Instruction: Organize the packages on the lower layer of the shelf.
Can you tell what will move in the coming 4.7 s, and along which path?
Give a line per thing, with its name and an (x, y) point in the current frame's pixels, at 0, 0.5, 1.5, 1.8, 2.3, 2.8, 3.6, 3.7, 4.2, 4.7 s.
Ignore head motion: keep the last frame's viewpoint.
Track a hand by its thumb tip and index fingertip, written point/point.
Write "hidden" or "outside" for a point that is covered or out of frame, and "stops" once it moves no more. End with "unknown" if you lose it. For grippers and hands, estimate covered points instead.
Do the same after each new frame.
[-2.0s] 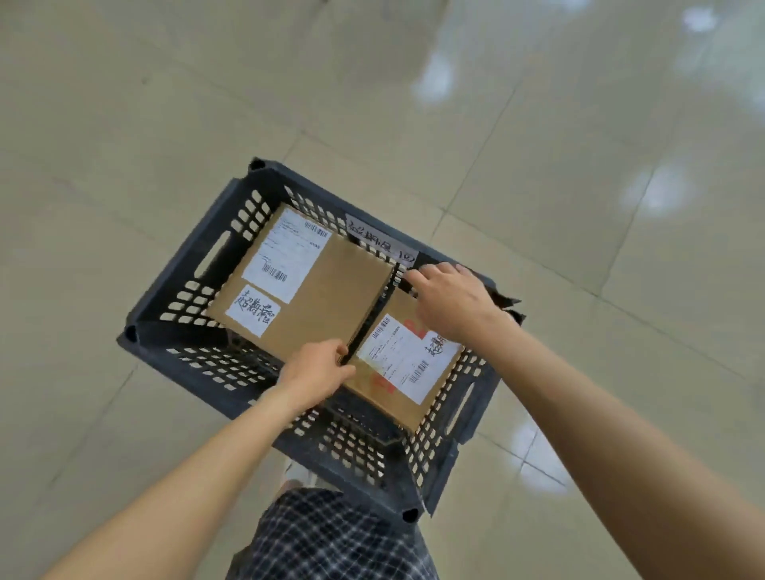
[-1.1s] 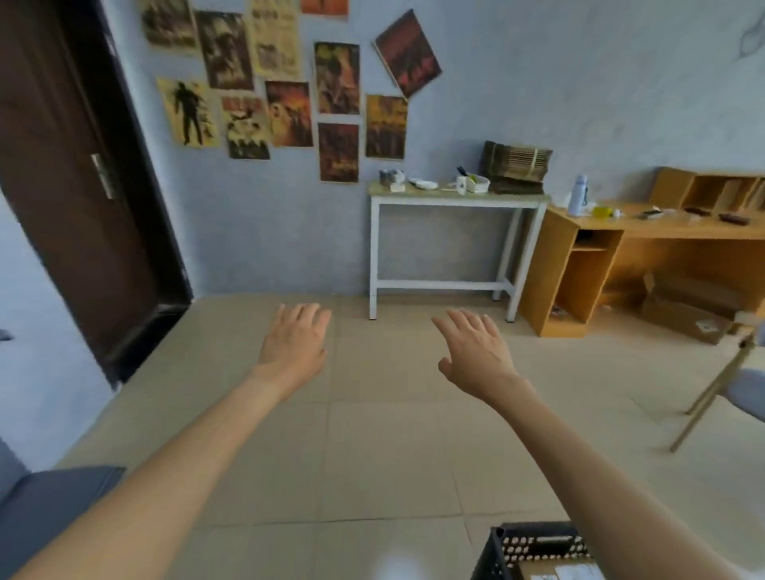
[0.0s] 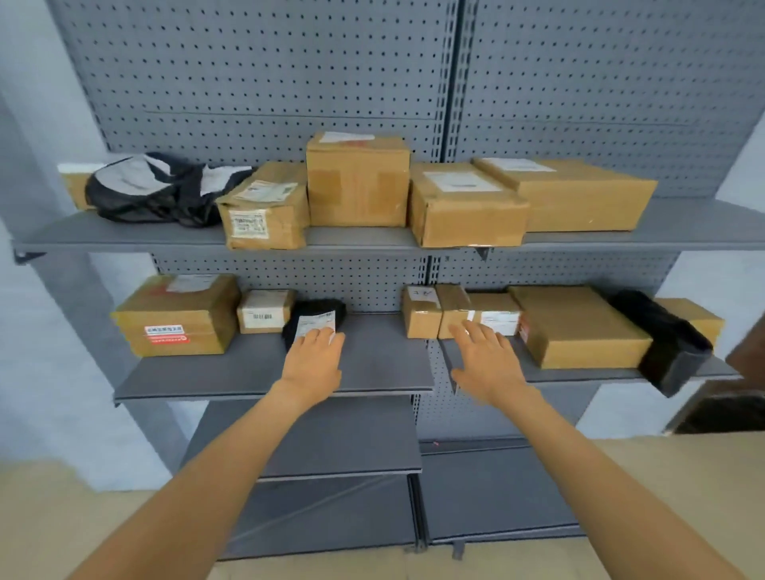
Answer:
small cardboard box with label and handwriting: (421, 311) (421, 311) (392, 323) (390, 321) (377, 321) (361, 317) (353, 313) stops
small taped cardboard box with long label: (452, 307) (452, 307) (452, 307) (452, 307) (452, 307) (452, 307) (452, 309) (454, 308) (441, 310) (413, 313)
left hand: (338, 365)/(339, 331) (409, 334)/(411, 310) (393, 352)/(380, 325) (375, 328)/(371, 316) (370, 333)/(362, 317) (352, 311)/(353, 308) (444, 317)/(440, 291) (457, 321)/(453, 298) (427, 314)/(426, 306) (406, 310)/(401, 307)
right hand: (452, 368)/(452, 324) (444, 336)/(443, 309) (395, 321)/(408, 319) (386, 334)/(406, 312) (387, 333)/(391, 327) (368, 312)/(369, 325) (468, 311)/(479, 306) (473, 315)/(476, 314) (459, 313)/(456, 319) (423, 311)/(427, 312)

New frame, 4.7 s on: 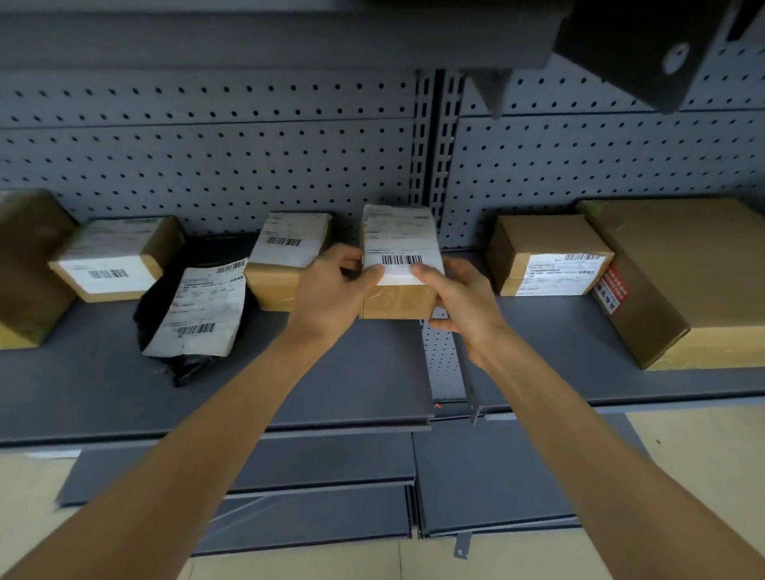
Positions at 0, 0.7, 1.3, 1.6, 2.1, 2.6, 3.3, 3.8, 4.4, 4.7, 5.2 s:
small taped cardboard box with long label: (399, 261) (363, 252) (350, 260) stops
small cardboard box with side label: (549, 255) (549, 255) (549, 252) (537, 257) (472, 240) (441, 250) (444, 257) stops
large flat cardboard box: (681, 281) (681, 281) (681, 281) (681, 281) (681, 281) (681, 281) (681, 281) (700, 286) outside hidden hidden
left hand: (379, 260)/(370, 253) (385, 254)/(379, 227) (519, 284)/(507, 227) (494, 257)/(474, 233) (426, 245)/(417, 232) (394, 255)/(383, 229) (611, 273)/(576, 255) (706, 290)/(668, 291) outside unknown
right hand: (415, 263)/(425, 259) (473, 259)/(488, 252) (558, 291)/(584, 262) (554, 295)/(581, 258) (494, 267)/(519, 234) (469, 281)/(482, 244) (713, 241)/(720, 231) outside outside unknown

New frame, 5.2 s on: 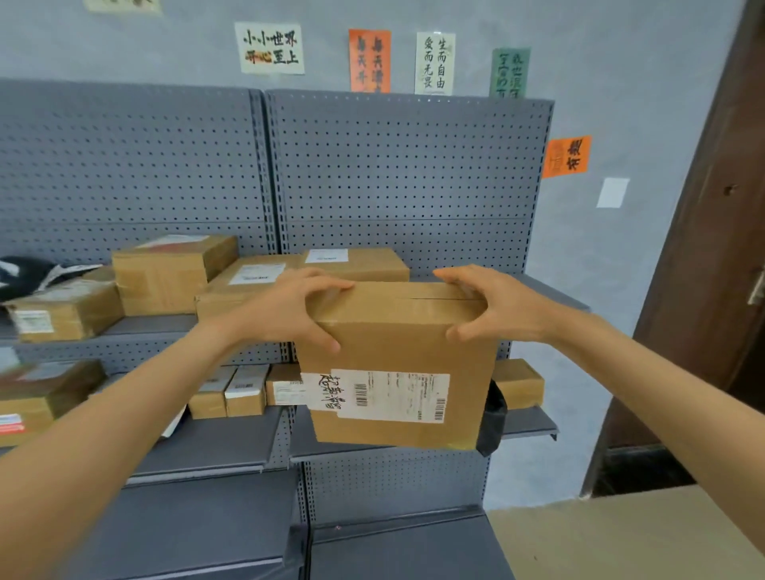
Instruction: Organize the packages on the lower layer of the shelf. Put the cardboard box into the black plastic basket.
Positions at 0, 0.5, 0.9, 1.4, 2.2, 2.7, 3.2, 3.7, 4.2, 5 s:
large flat cardboard box: (397, 365) (373, 220) (427, 215) (691, 303) hidden hidden hidden hidden hidden hidden
left hand: (341, 346)/(355, 279) (285, 244)/(266, 214) (345, 263)/(331, 254) (537, 292)/(542, 275) unknown
right hand: (445, 335)/(430, 270) (481, 291)/(517, 236) (521, 246)/(541, 208) outside unknown

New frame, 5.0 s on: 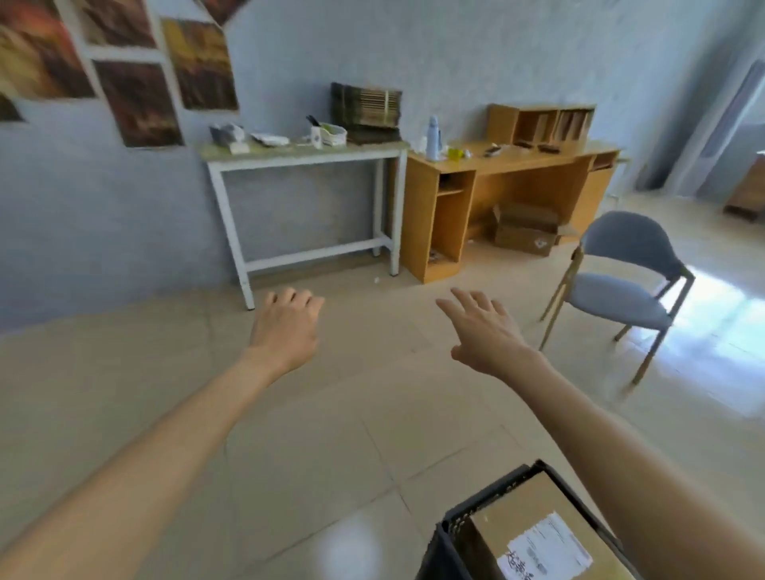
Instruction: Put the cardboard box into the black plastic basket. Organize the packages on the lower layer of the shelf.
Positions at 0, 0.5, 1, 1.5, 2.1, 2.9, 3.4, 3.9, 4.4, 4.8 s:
left hand: (314, 330)/(318, 298) outside unknown
right hand: (452, 347)/(438, 295) outside outside outside outside unknown

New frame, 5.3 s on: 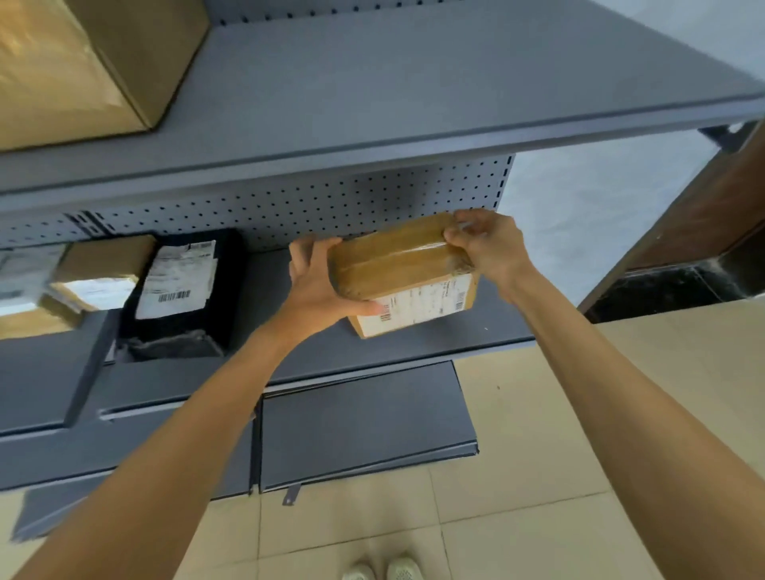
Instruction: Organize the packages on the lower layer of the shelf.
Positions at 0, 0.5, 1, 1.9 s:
medium taped cardboard box: (404, 274) (343, 254) (316, 266) (273, 262)
left hand: (380, 310)/(346, 245) (298, 275)/(296, 280) (275, 287)/(268, 279) (234, 262)/(217, 247)
right hand: (444, 227)/(451, 212) (379, 281)/(402, 273) (332, 282)/(348, 267) (271, 258)/(280, 256)

